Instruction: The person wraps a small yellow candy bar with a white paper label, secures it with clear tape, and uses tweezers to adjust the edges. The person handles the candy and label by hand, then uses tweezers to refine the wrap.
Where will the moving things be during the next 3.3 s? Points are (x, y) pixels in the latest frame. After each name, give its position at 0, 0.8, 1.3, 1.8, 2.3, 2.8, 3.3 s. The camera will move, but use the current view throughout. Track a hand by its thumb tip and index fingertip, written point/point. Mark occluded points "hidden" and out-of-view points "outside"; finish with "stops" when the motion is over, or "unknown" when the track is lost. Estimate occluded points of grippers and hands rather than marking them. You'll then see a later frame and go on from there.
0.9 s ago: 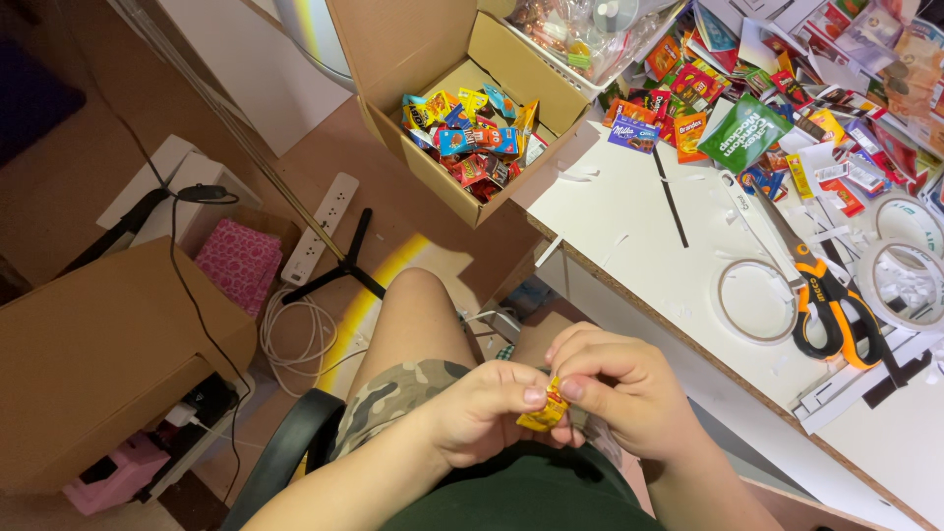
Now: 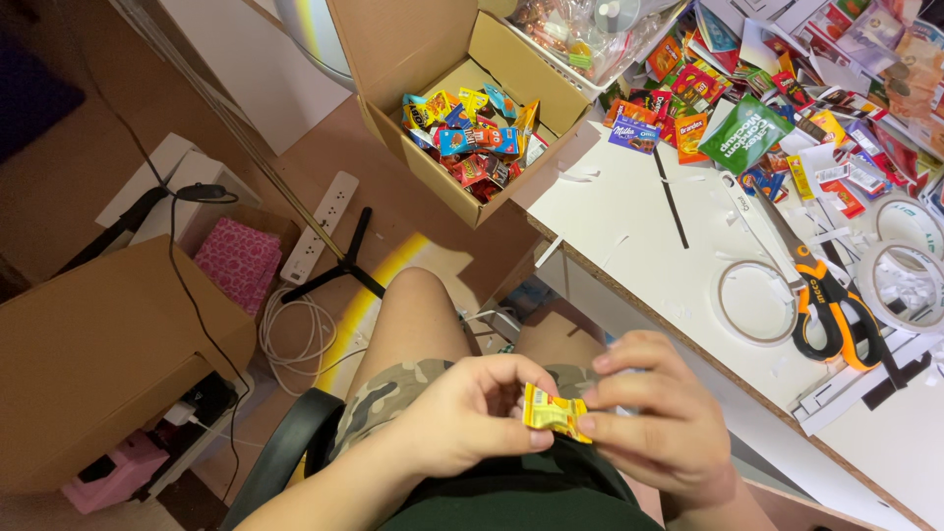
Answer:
small yellow candy packet: (558, 414) (567, 413) (560, 407) (555, 394) (567, 416) (557, 387) (544, 378)
left hand: (547, 441)/(556, 400) (547, 418)/(535, 413) (543, 408)/(527, 432) (534, 399)/(516, 417) (545, 415)/(530, 425) (530, 405)/(534, 397) (538, 393)/(548, 372)
right hand: (595, 442)/(576, 421) (565, 431)/(574, 395) (555, 426)/(557, 391) (563, 416)/(568, 364) (564, 433)/(581, 409) (567, 398)/(577, 388) (551, 402)/(557, 372)

